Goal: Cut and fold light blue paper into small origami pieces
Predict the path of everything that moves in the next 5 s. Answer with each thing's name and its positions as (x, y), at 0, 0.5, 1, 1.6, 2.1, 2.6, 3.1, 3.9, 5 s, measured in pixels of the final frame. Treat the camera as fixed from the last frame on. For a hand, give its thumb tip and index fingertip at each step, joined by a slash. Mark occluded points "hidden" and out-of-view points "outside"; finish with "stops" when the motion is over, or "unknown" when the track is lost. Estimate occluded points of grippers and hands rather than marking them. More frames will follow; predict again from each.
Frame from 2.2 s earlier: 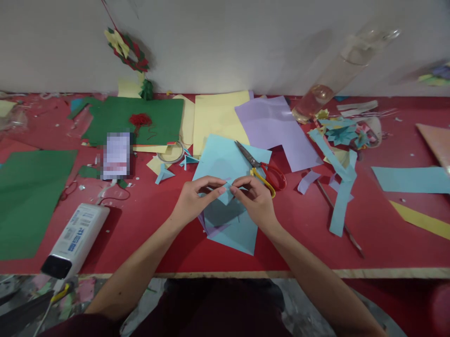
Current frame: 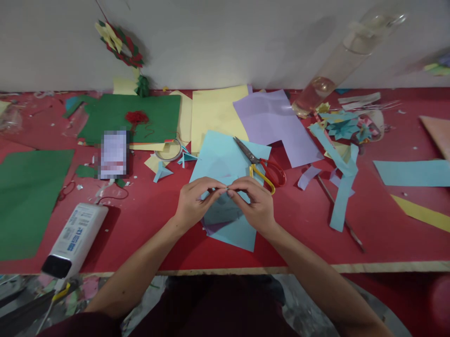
left hand: (225, 190)/(226, 190) (220, 186)/(222, 188) (217, 194)/(224, 195) (217, 190)/(222, 191) (216, 182)/(218, 184) (219, 183)/(220, 185) (219, 189)/(220, 190) (219, 191)/(222, 190) (222, 190)/(224, 190)
right hand: (230, 190)/(227, 191) (228, 193)/(230, 186) (227, 191)/(229, 193) (227, 192)/(230, 194) (228, 192)/(229, 184) (226, 190)/(230, 194) (227, 195)/(230, 197) (227, 196)/(230, 201) (227, 195)/(233, 202)

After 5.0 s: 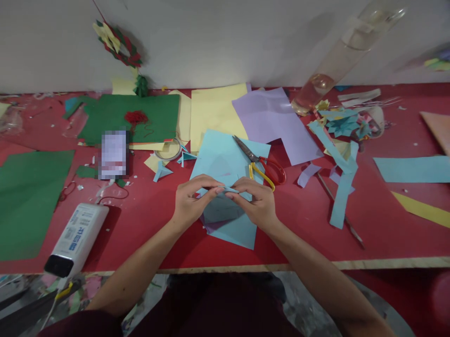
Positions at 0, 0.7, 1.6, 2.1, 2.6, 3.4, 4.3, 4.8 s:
left hand: (222, 189)/(224, 189) (224, 189)/(227, 188) (218, 183)/(219, 181) (216, 178)/(216, 177) (217, 177)/(215, 178) (223, 191)/(224, 190) (217, 178)/(220, 192) (226, 186)/(226, 186)
right hand: (227, 193)/(232, 200) (230, 191)/(229, 191) (230, 188)/(233, 196) (222, 190)/(230, 199) (224, 188)/(233, 198) (229, 190)/(238, 209) (234, 183)/(240, 197) (239, 183)/(232, 187)

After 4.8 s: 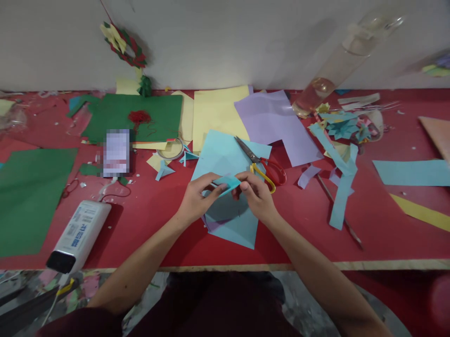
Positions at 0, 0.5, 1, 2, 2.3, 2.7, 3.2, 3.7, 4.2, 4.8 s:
small light blue origami paper square: (228, 183) (225, 179) (225, 179) (221, 180) (219, 180) (223, 181) (231, 185) (226, 182) stops
left hand: (228, 186)/(228, 185) (220, 178)/(218, 162) (224, 179)/(222, 164) (222, 182)/(222, 161) (223, 184)/(221, 161) (222, 184)/(220, 159) (227, 194)/(231, 171) (220, 184)/(222, 175) (221, 190)/(228, 184) (221, 197)/(234, 189)
right hand: (241, 183)/(234, 187) (230, 187)/(230, 174) (228, 189)/(229, 176) (230, 188)/(231, 177) (233, 186)/(230, 179) (234, 180)/(231, 179) (241, 173)/(242, 173) (234, 178)/(242, 159) (237, 178)/(236, 163) (239, 182)/(237, 170)

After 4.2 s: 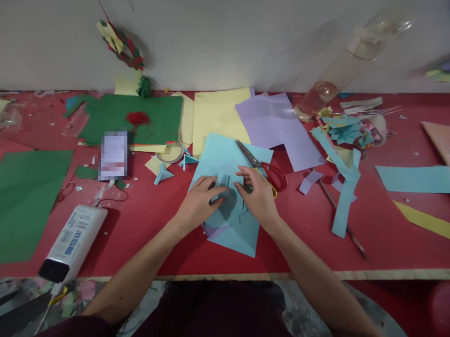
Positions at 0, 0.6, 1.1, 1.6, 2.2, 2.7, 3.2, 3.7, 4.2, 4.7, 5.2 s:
left hand: (222, 195)/(228, 188) (221, 202)/(234, 194) (221, 205)/(235, 197) (223, 205)/(235, 198) (223, 205)/(235, 198) (223, 204)/(235, 198) (224, 203)/(233, 197) (224, 204)/(233, 198) (225, 204)/(233, 197) (223, 203)/(232, 198) (225, 204)/(231, 200)
right hand: (237, 182)/(237, 168) (240, 187)/(239, 174) (240, 192)/(229, 190) (240, 193)/(229, 189) (239, 195)/(228, 192) stops

